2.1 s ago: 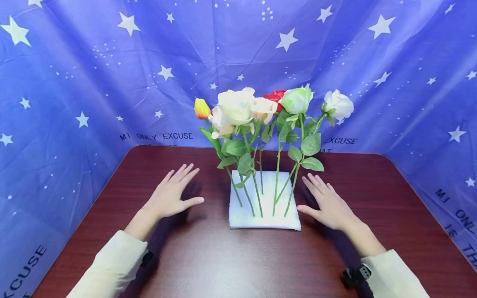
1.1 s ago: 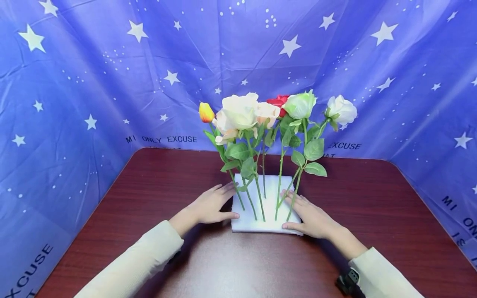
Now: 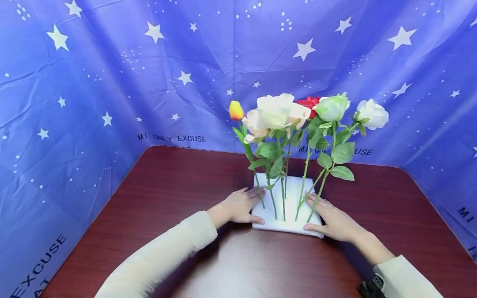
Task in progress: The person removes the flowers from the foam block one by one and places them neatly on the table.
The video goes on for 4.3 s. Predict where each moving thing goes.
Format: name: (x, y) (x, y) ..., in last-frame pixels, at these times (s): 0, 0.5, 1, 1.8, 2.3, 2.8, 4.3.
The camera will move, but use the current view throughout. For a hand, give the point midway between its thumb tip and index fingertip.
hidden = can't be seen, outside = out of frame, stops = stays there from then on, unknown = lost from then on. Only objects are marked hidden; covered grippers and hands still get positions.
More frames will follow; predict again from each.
white foam block: (287, 206) (299, 201) stops
yellow-orange tulip: (250, 158) (265, 154) (270, 153) stops
peach rose: (266, 164) (282, 159) (286, 158) stops
large cream-white rose: (281, 157) (299, 153) (303, 152) stops
left hand: (268, 208) (281, 203) (285, 200) (282, 175) (280, 170) (281, 171) (280, 176)
right hand: (308, 214) (322, 209) (324, 209) stops

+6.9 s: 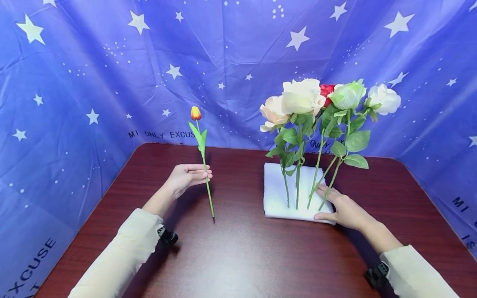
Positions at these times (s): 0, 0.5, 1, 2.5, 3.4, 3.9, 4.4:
yellow-orange tulip: (204, 163) (188, 164) (167, 169) (163, 181) stops
left hand: (210, 171) (191, 176) (169, 179) (162, 187) (171, 175) (206, 170) (252, 161)

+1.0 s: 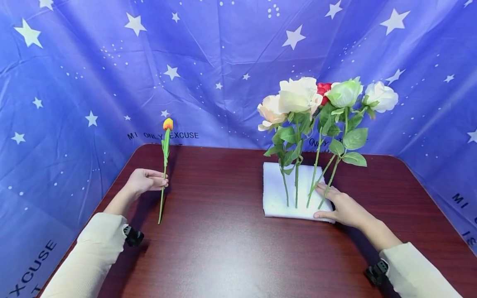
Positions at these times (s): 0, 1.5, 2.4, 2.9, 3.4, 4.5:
yellow-orange tulip: (165, 170) (161, 182) stops
left hand: (168, 180) (162, 188) (170, 176) (205, 170) (250, 161) (293, 182)

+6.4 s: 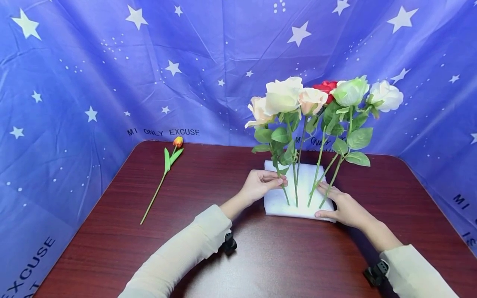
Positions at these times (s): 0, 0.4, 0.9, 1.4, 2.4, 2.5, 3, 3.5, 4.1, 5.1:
peach rose: (274, 150) (272, 150) (275, 149) (275, 149) (271, 148) (271, 148) (269, 148) (265, 149) (267, 148) (240, 146)
left hand: (288, 181) (289, 180) (291, 178) (291, 178) (288, 174) (288, 174) (287, 174) (285, 174) (286, 174) (254, 165)

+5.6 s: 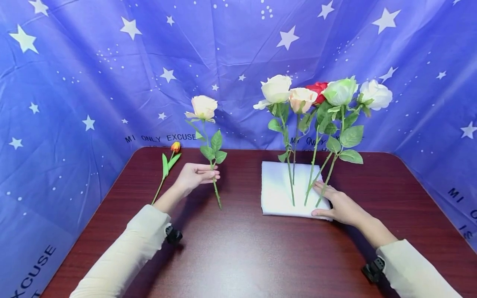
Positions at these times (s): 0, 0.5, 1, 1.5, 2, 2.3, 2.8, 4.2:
peach rose: (209, 152) (186, 151) (179, 159) (178, 176) (179, 180) (179, 181) (175, 179) (175, 179)
left hand: (218, 171) (192, 166) (180, 171) (179, 183) (179, 187) (178, 186) (198, 166) (297, 169)

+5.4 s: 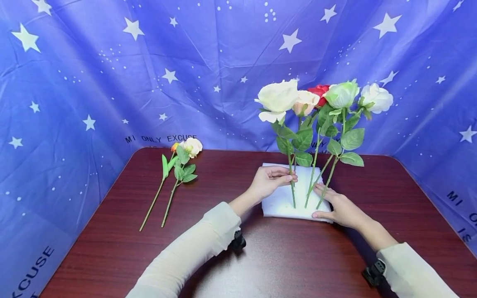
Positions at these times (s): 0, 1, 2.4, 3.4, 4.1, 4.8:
large cream-white rose: (287, 146) (279, 137) (203, 162) (199, 189) (194, 186) (190, 188)
left hand: (297, 176) (290, 165) (205, 179) (201, 197) (198, 193) (193, 196)

